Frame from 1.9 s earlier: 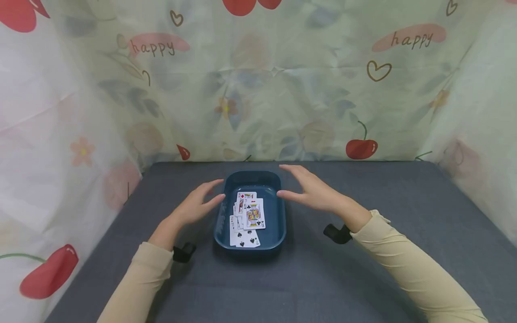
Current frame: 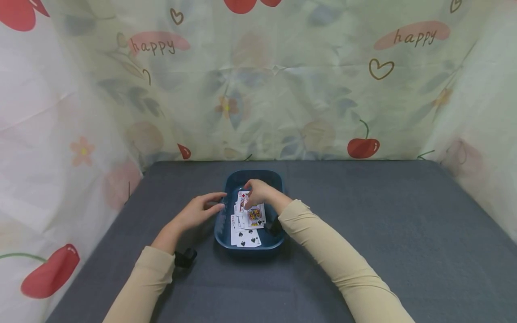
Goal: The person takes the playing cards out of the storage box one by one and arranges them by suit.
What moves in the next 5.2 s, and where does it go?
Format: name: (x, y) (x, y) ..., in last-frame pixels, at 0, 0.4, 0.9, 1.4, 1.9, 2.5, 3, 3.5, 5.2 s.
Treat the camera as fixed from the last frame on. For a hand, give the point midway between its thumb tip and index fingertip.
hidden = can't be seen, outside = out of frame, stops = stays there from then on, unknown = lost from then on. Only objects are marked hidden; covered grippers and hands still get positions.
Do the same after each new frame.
king of clubs playing card: (254, 214) (256, 216) (256, 217) (255, 218) (253, 212) (269, 193) (291, 187) (308, 190) (304, 200)
right hand: (245, 197) (247, 203) (248, 205) (248, 203) (249, 190) (265, 177) (287, 171) (305, 174) (299, 177)

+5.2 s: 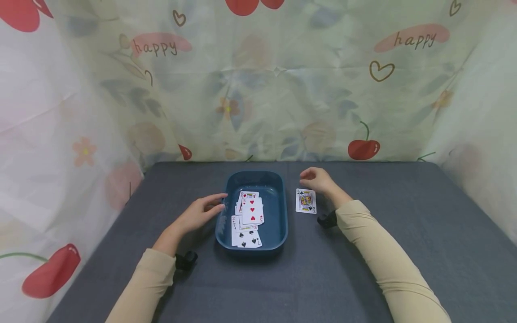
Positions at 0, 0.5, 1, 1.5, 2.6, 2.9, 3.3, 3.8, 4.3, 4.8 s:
three of hearts playing card: (252, 211) (252, 211) (252, 211) (252, 211) (252, 213) (252, 214) (249, 213) (246, 204) (253, 196) (272, 191)
right hand: (299, 178) (281, 173) (256, 177) (242, 182) (248, 201) (248, 203) (246, 199) (245, 189) (255, 182) (272, 177)

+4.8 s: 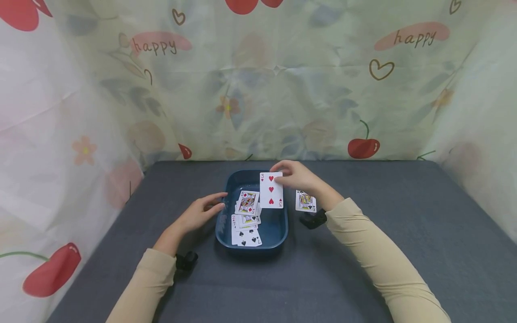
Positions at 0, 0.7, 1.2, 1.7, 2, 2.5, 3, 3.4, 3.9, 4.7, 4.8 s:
three of hearts playing card: (271, 190) (309, 191) (329, 195) (334, 198) stops
right hand: (272, 176) (309, 177) (328, 182) (332, 186) (332, 188) (330, 186) (310, 181) (293, 180) (269, 181) (240, 188) (241, 188)

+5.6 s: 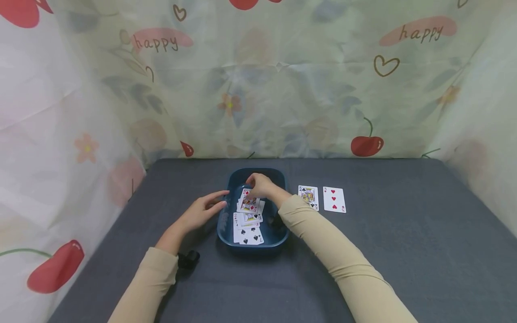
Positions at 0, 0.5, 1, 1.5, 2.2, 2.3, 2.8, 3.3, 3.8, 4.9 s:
queen of diamonds playing card: (250, 202) (249, 203) (245, 202) (245, 197) (254, 195) (258, 194) (275, 192) (294, 191) (322, 192) (365, 198)
right hand: (247, 190) (250, 195) (248, 192) (244, 183) (251, 178) (255, 178) (272, 174) (293, 174) (320, 174) (358, 182)

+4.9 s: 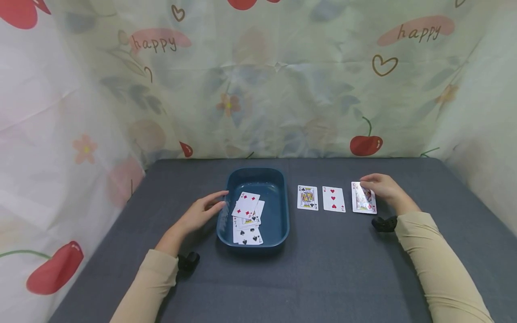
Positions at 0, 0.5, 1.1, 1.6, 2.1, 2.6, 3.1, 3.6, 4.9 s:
right hand: (357, 182) (359, 184) (343, 174) (308, 172) (274, 178) (250, 179) (239, 180) (240, 186) (248, 197)

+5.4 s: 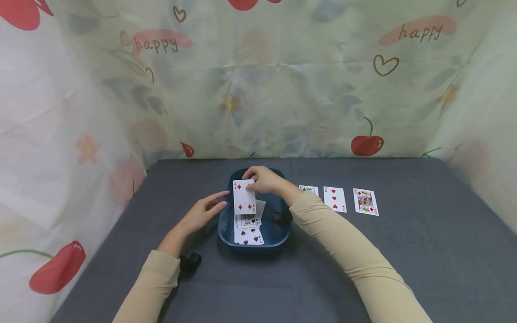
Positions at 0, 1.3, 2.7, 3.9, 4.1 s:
four of diamonds playing card: (245, 196) (294, 190) (351, 195) (367, 200) (367, 200)
right hand: (246, 184) (295, 175) (350, 180) (365, 188) (365, 188)

